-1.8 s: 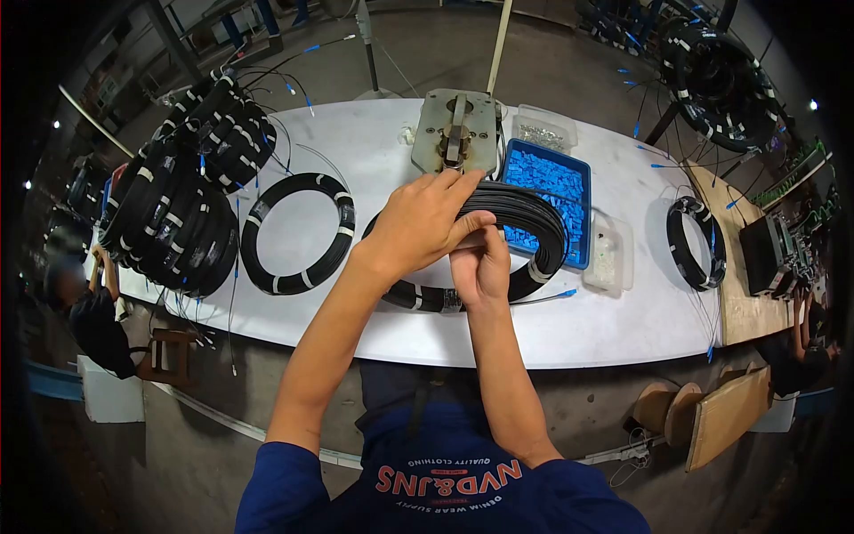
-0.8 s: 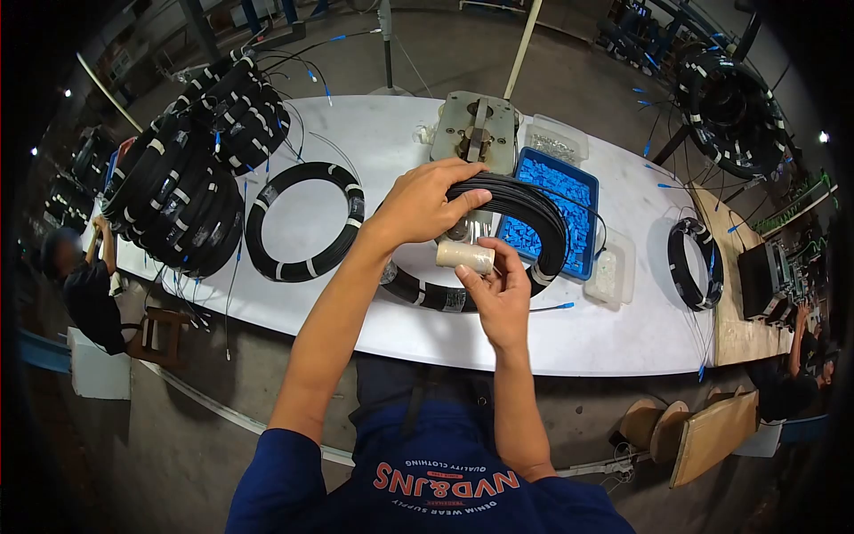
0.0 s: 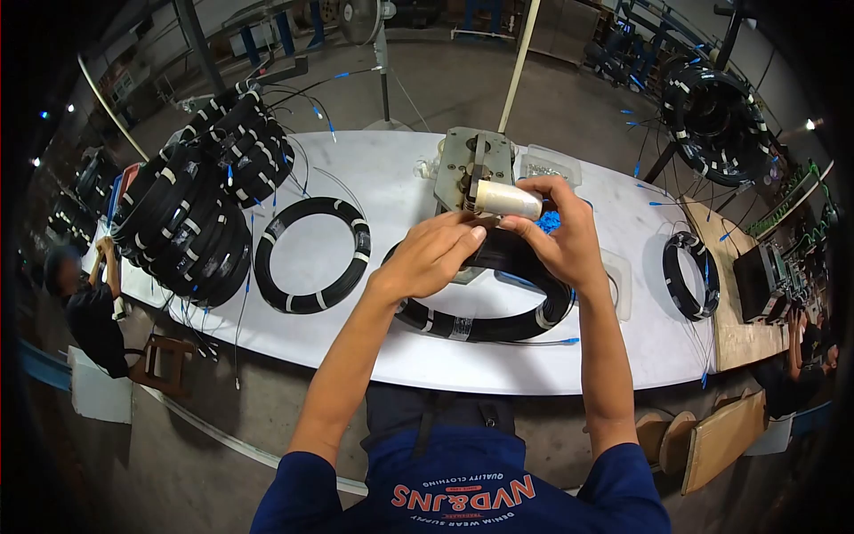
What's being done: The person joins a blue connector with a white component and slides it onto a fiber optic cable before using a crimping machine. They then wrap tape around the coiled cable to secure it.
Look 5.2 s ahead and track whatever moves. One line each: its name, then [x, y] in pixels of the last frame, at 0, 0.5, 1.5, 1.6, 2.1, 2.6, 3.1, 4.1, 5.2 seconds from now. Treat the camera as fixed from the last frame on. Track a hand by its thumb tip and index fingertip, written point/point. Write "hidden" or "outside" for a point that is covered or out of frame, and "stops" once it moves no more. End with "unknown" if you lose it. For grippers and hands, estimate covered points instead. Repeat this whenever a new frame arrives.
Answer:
roll of clear wrapping tape: [507, 202] [493, 207] hidden hidden hidden hidden [493, 218] [474, 270] [482, 279]
left hand: [475, 236]/[479, 232] [493, 274]/[472, 201] [462, 245]/[475, 203] [460, 245]/[472, 207] [460, 237]/[467, 212] [461, 240]/[467, 218] [469, 242]/[474, 215] [468, 245]/[471, 214] [477, 259]/[483, 210]
right hand: [503, 225]/[521, 191] [491, 217]/[504, 206] [479, 207]/[502, 223] [477, 207]/[501, 224] [473, 204]/[488, 224] [527, 273]/[523, 269] [518, 223]/[476, 208] [494, 266]/[478, 246] [494, 275]/[480, 251]

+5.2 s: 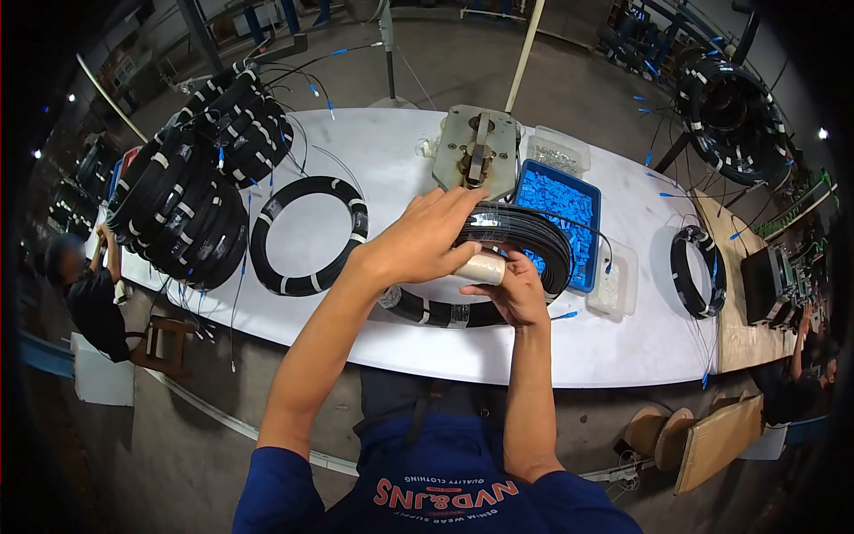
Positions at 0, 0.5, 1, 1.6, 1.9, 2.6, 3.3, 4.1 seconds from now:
black fiber optic cable coil: [471, 264] [467, 267] [471, 276] [476, 279] stops
roll of clear wrapping tape: [479, 267] [483, 278] [498, 264] [509, 192] [518, 174] [485, 204] [486, 211] [474, 226]
left hand: [474, 246]/[481, 193] [471, 246]/[480, 203] [460, 256]/[488, 208] [506, 280]/[490, 239] [504, 281]/[496, 238] [494, 300]/[489, 190] [491, 218]/[478, 204] [475, 231]/[472, 222]
right hand: [492, 263]/[478, 237] [496, 274]/[474, 258] [511, 260]/[487, 250] [531, 186]/[505, 173] [541, 185]/[521, 170] [501, 204]/[486, 206] [499, 210]/[488, 214] [489, 256]/[464, 239]

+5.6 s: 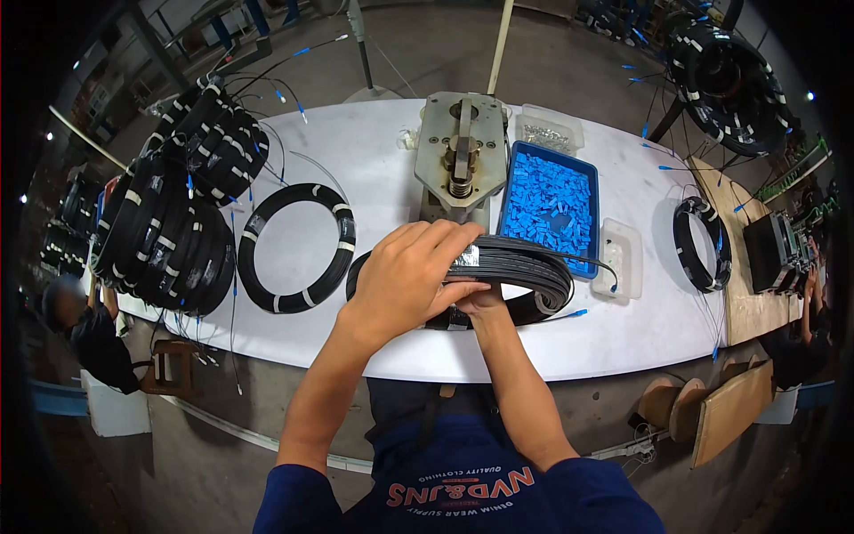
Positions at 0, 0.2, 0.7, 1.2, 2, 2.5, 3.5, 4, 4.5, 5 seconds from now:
black fiber optic cable coil: [462, 280] [458, 271] [461, 267] [465, 266] [449, 272] [395, 274] [467, 280] [473, 278] stops
roll of clear wrapping tape: hidden [450, 313] [510, 326] [544, 331] [557, 333] stops
left hand: [479, 288]/[476, 232] [466, 265]/[455, 213] [477, 254]/[445, 228] [472, 253]/[452, 222] [433, 257]/[429, 222] [337, 288]/[332, 258] [326, 247]/[369, 248] [357, 234]/[361, 243] [443, 273]/[414, 199] [484, 249]/[454, 207]
right hand: [468, 242]/[450, 238] [462, 303]/[453, 296] [518, 321]/[507, 317] [529, 334]/[541, 319] [534, 332]/[558, 322] [454, 313]/[471, 289] [542, 271]/[554, 252] [549, 283]/[564, 267] [546, 279]/[562, 260] [546, 284]/[564, 257]

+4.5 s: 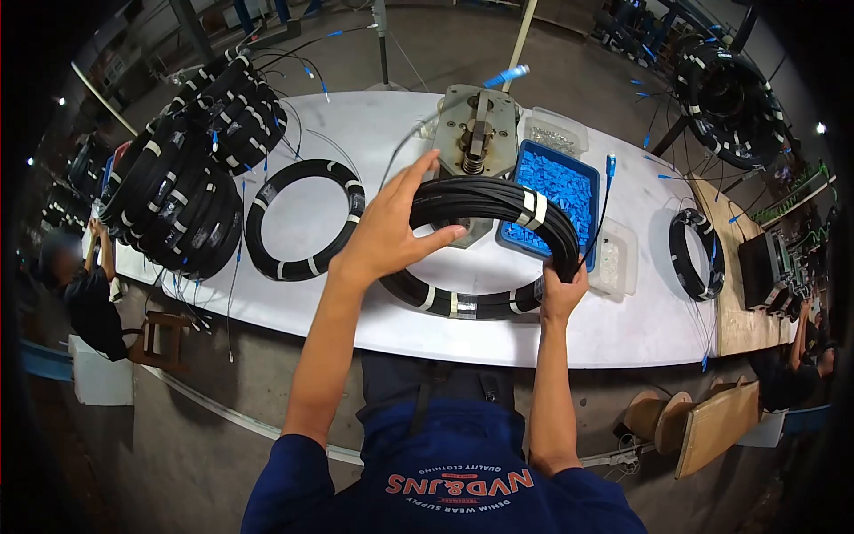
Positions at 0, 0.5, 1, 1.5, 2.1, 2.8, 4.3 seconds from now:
roll of clear wrapping tape: [553, 319] [553, 319] [553, 319] [500, 299] [468, 257] [467, 252] [468, 274]
left hand: [455, 231]/[435, 162] [495, 211]/[469, 177] [481, 184]/[467, 183] [484, 185]/[490, 178] [475, 243]/[484, 221] [481, 217]/[490, 174] [486, 208]/[477, 215]
right hand: [546, 261]/[562, 245] [547, 264]/[564, 242] [548, 324]/[576, 298] [506, 305]/[503, 285] [475, 267]/[473, 235] [470, 251]/[471, 231] [474, 285]/[486, 251]

